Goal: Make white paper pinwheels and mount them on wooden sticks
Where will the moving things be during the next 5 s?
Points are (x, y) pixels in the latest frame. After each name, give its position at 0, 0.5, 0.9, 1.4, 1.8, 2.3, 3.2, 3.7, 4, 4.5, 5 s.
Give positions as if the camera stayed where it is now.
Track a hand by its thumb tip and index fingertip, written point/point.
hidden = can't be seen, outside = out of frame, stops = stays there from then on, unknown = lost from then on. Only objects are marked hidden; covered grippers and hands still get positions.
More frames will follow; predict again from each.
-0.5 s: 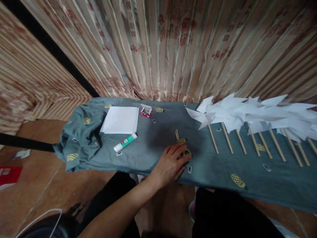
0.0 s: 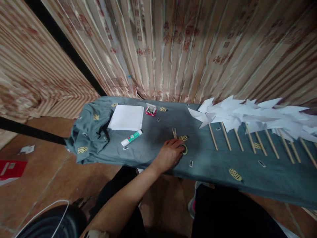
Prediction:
green-handled scissors: (179, 143) (169, 142) (190, 146) (190, 147) (191, 148) (192, 149) (192, 149) hidden hidden hidden hidden
smartphone in gold case: hidden hidden (208, 129) (191, 137) (164, 131) (167, 133) (174, 132) (177, 135) stops
left hand: (182, 153)/(184, 152) (166, 149)/(174, 150) (190, 158)/(197, 158) (189, 143)/(189, 128) (156, 124)/(167, 124) (159, 125)/(169, 126) (164, 125)/(173, 126) (165, 126)/(177, 128) (166, 127)/(177, 129) stops

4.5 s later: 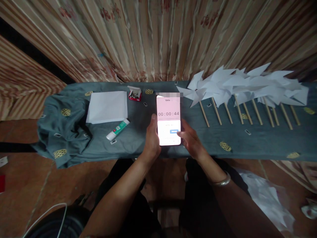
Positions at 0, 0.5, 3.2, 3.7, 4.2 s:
smartphone in gold case: (169, 120) (169, 120) (178, 127) (176, 127) (174, 127)
right hand: (175, 133)/(169, 116) (174, 131)/(169, 115) (185, 124)/(179, 120) (184, 123)/(177, 119) (181, 123)/(175, 119)

